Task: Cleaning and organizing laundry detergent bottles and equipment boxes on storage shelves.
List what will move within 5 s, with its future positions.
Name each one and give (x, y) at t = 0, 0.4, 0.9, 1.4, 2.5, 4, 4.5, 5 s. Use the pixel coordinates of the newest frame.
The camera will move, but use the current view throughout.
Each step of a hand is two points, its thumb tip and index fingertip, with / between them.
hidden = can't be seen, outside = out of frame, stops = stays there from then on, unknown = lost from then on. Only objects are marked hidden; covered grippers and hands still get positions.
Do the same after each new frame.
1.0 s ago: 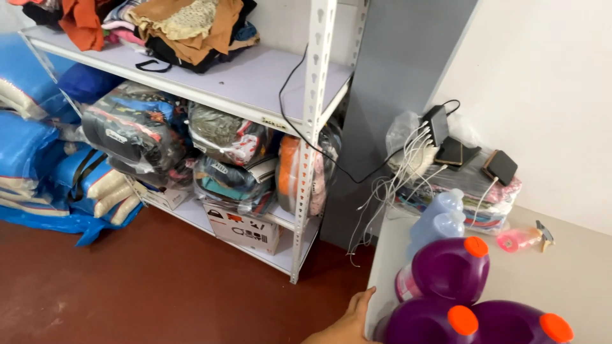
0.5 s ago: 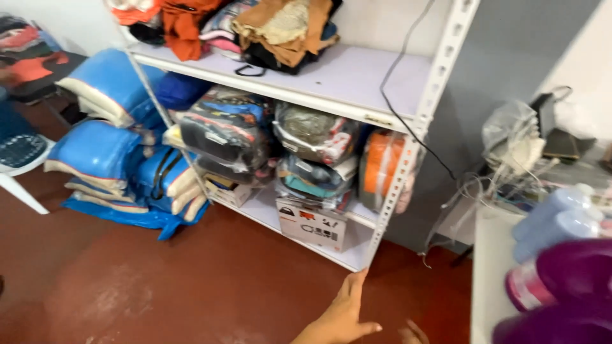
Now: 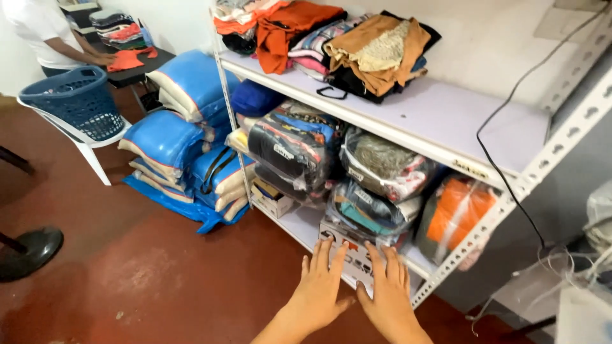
left hand: (353, 302)/(343, 244) (386, 170)/(384, 111) (411, 44)/outside outside outside unknown
right hand: (360, 286)/(370, 241) (388, 153)/(401, 108) (415, 1)/outside outside outside outside outside unknown

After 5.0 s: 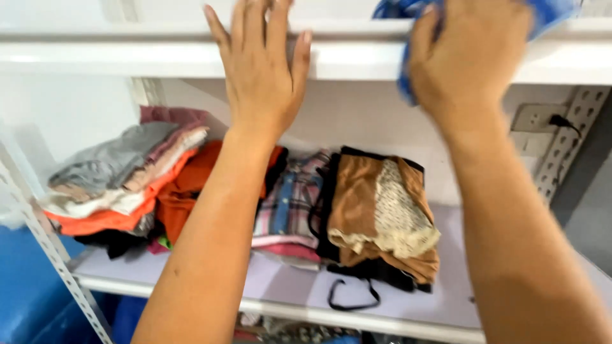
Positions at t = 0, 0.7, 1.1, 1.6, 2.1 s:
blue striped cleaning cloth: (496, 51) (302, 21) (519, 14) (497, 10) (210, 58)
left hand: (313, 34)/outside (241, 45)/(234, 29) (233, 40)/(237, 31) (245, 57)/(229, 10) (103, 51)/(75, 14)

